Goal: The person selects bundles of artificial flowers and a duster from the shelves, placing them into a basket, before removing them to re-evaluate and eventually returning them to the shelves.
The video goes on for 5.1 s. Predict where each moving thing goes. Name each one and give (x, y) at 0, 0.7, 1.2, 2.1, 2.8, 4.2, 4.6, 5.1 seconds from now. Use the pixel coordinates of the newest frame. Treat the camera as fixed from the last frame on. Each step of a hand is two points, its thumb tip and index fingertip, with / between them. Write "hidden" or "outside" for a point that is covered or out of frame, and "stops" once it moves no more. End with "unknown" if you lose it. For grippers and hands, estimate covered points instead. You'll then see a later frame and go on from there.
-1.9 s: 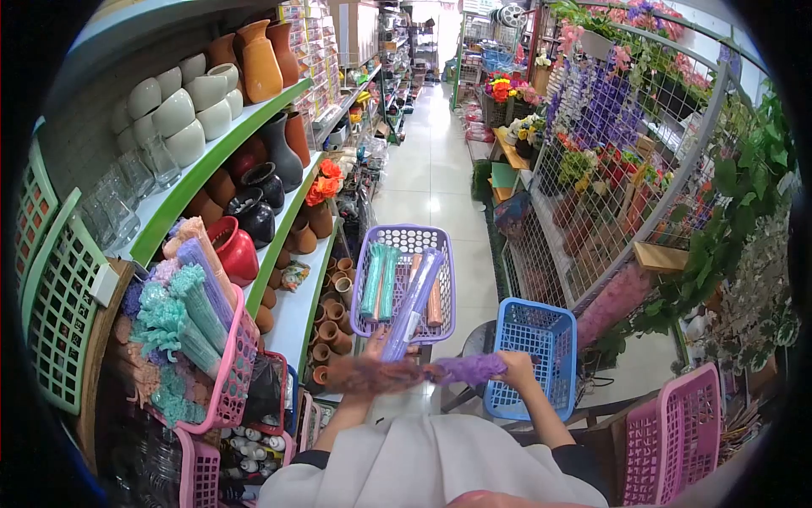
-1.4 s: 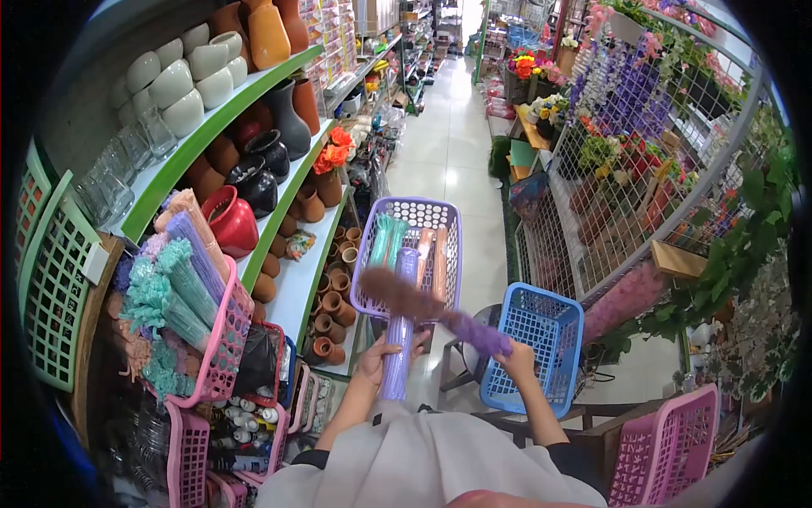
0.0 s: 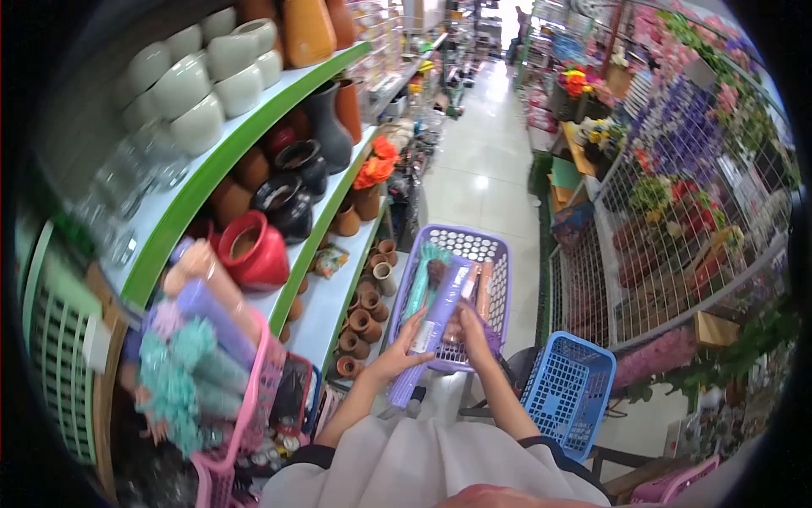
brown and purple duster: (447, 305) (447, 305) (447, 305) (447, 305) (447, 305) (531, 278) (496, 327) (470, 385)
purple pipe cleaner bundle: (431, 330) outside (155, 457) (156, 417) (166, 422) stops
peach pipe cleaner bundle: (469, 291) (469, 291) (469, 291) (469, 291) (469, 291) (465, 292) (443, 339) (408, 413)
left hand: (432, 356)/(423, 312) outside/(259, 480) (205, 457)/(161, 436) (216, 443)/(197, 423) (337, 448)/(332, 437) (460, 319)/(446, 298) (425, 346)/(441, 343) (389, 405)/(411, 397)
right hand: (460, 314)/(453, 305) outside/(318, 464) (149, 468)/(110, 443) (155, 425)/(127, 396) (396, 397)/(402, 383) (517, 333)/(534, 326) (506, 400)/(520, 380) (500, 461)/(499, 437)

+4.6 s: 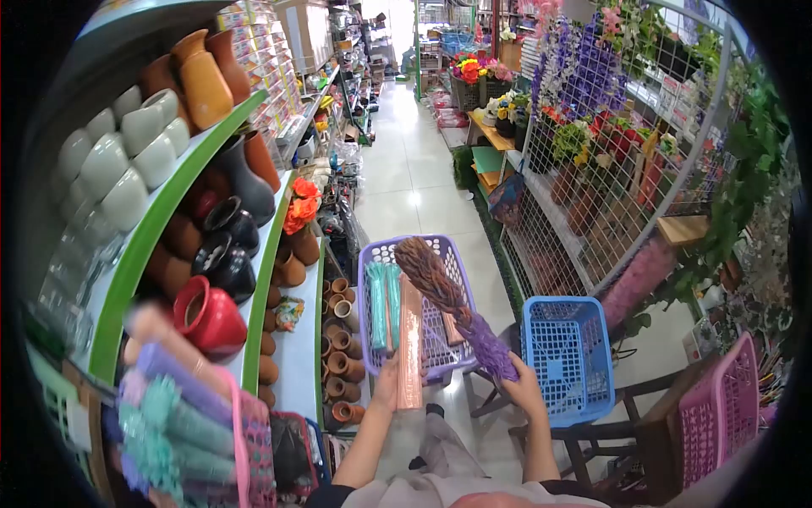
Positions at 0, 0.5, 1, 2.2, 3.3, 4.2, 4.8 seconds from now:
brown and purple duster: (459, 311) (456, 372) (460, 439) (499, 358) (498, 355) (445, 270) (427, 313)
peach pipe cleaner bundle: (410, 340) (401, 430) (432, 428) (467, 430) (461, 428) (391, 324) (376, 331)
left hand: (398, 356)/(413, 348) (383, 424)/(403, 409) (411, 429)/(437, 432) (443, 415)/(467, 410) (435, 426)/(454, 414) (380, 313)/(402, 310) (363, 320)/(385, 314)
right hand: (501, 378)/(507, 354) (523, 438)/(510, 416) (549, 439)/(534, 427) (568, 401)/(557, 390) (562, 404)/(556, 397) (486, 328)/(480, 320) (465, 345)/(463, 324)

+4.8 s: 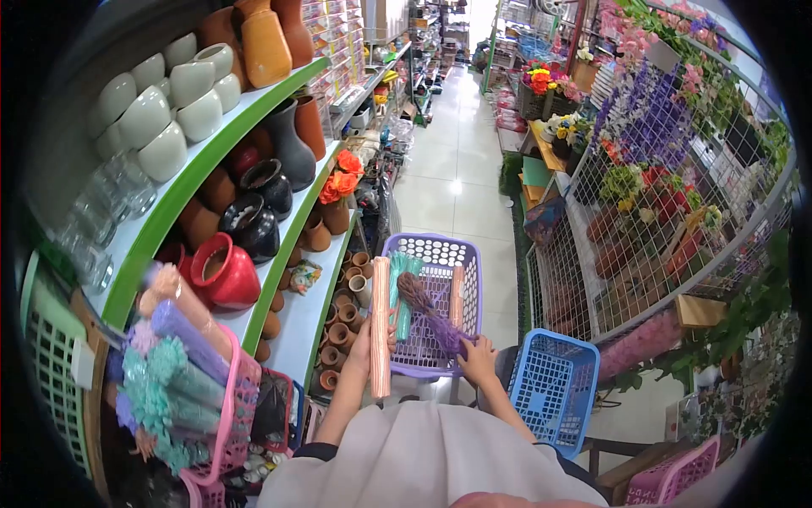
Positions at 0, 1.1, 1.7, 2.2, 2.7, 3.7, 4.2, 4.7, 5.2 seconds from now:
brown and purple duster: (434, 317) hidden (425, 330) (425, 330) (425, 330) (425, 330) (430, 309) (507, 274) (492, 285)
peach pipe cleaner bundle: (381, 326) outside (149, 457) (169, 453) (170, 433) stops
peach pipe cleaner bundle: (457, 297) (457, 297) (457, 297) (457, 297) (457, 297) (457, 297) (457, 297) (460, 293) (444, 308)
left hand: (372, 313)/(394, 312) outside/(209, 507) (183, 482)/(165, 464) (200, 470)/(192, 466) (207, 445)/(204, 443) (340, 453)/(327, 440) (421, 364)/(418, 355) (462, 327)/(446, 317) (441, 328)/(435, 322)
right hand: (460, 358)/(464, 338) outside/(210, 507) (141, 480)/(91, 430) (167, 464)/(130, 457) (159, 449)/(124, 444) (371, 407)/(368, 392) (456, 355)/(462, 335) (498, 328)/(511, 319) (484, 341)/(498, 329)

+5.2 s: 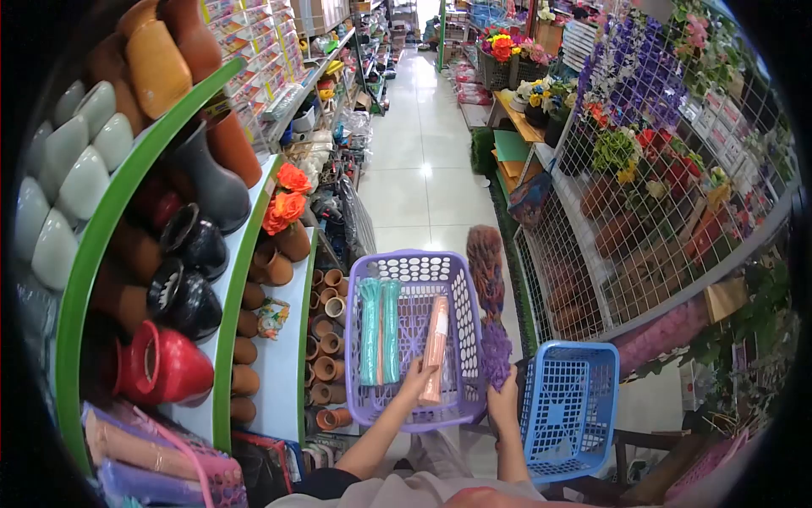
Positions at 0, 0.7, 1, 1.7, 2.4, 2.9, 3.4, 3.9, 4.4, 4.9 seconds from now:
brown and purple duster: (491, 314) outside (470, 488) outside outside outside outside (564, 497) outside (496, 504)
peach pipe cleaner bundle: (435, 349) (345, 492) outside outside outside outside outside outside outside outside
left hand: (435, 366)/(427, 357) outside/(350, 489) outside outside outside outside outside outside outside outside
right hand: (490, 382)/(505, 364) outside outside/(510, 507) outside outside/(595, 505) outside outside outside outside/(569, 499) (557, 506)/(549, 494)

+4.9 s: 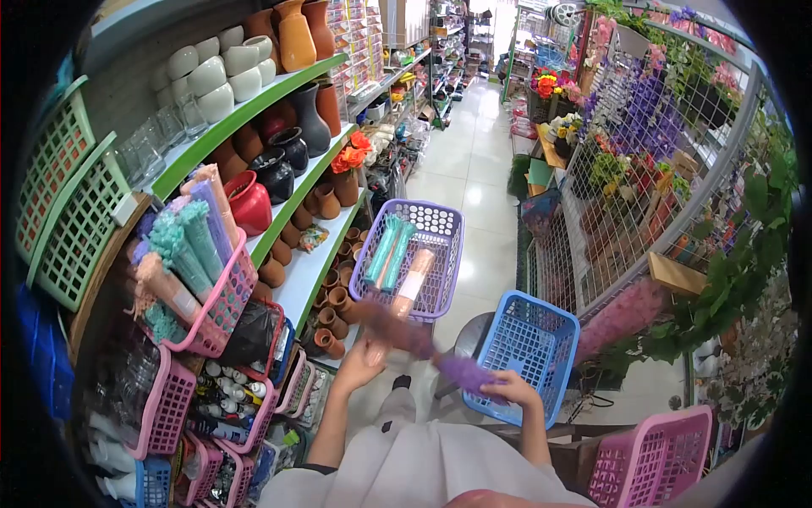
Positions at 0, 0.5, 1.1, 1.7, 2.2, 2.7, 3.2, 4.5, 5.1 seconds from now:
brown and purple duster: (428, 352) (423, 284) (471, 231) (417, 280) (408, 293) stops
peach pipe cleaner bundle: (401, 305) (401, 230) (382, 205) (352, 209) (313, 236) (253, 355) (156, 281) (127, 309) (138, 293)
left hand: (384, 363)/(382, 337) (364, 291)/(364, 273) (353, 250)/(357, 231) (345, 265)/(338, 241) (315, 292)/(311, 269) (268, 385)/(235, 353) (165, 375)/(156, 356) (167, 329)/(144, 317) (168, 319)/(141, 310)
right hand: (481, 389)/(478, 381) (463, 321)/(462, 319) (464, 271)/(466, 276) (435, 306)/(438, 292) (345, 280)/(330, 253) (300, 356)/(293, 341) (181, 279)/(170, 261) (136, 297)/(109, 281) (147, 304)/(124, 264)

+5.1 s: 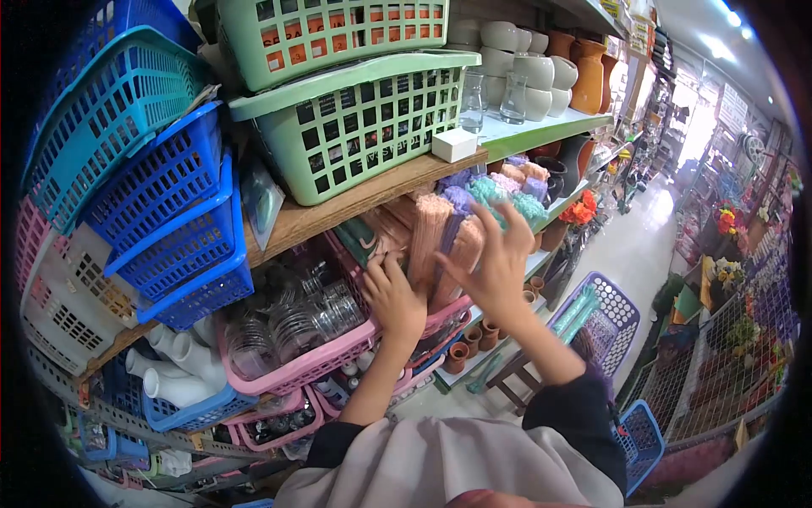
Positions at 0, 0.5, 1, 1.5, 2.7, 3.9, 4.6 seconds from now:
brown and purple duster: (589, 354) (589, 354) (589, 354) (589, 354) (592, 360) (647, 332) (637, 319)
teal pipe cleaner bundle: (577, 319) (577, 319) (577, 319) (577, 319) (577, 319) (619, 310) (620, 296)
left hand: (419, 284)/(395, 257) (445, 307)/(433, 307) (461, 322)/(441, 309) (462, 321)/(440, 310) (568, 345)/(568, 341) (604, 323)/(608, 324) (602, 298)/(610, 308)
right hand: (441, 266)/(463, 212) (447, 277)/(511, 252) (451, 271)/(487, 236) (473, 252)/(496, 227) (599, 385)/(610, 376) (650, 364)/(653, 359) (644, 361)/(643, 358)

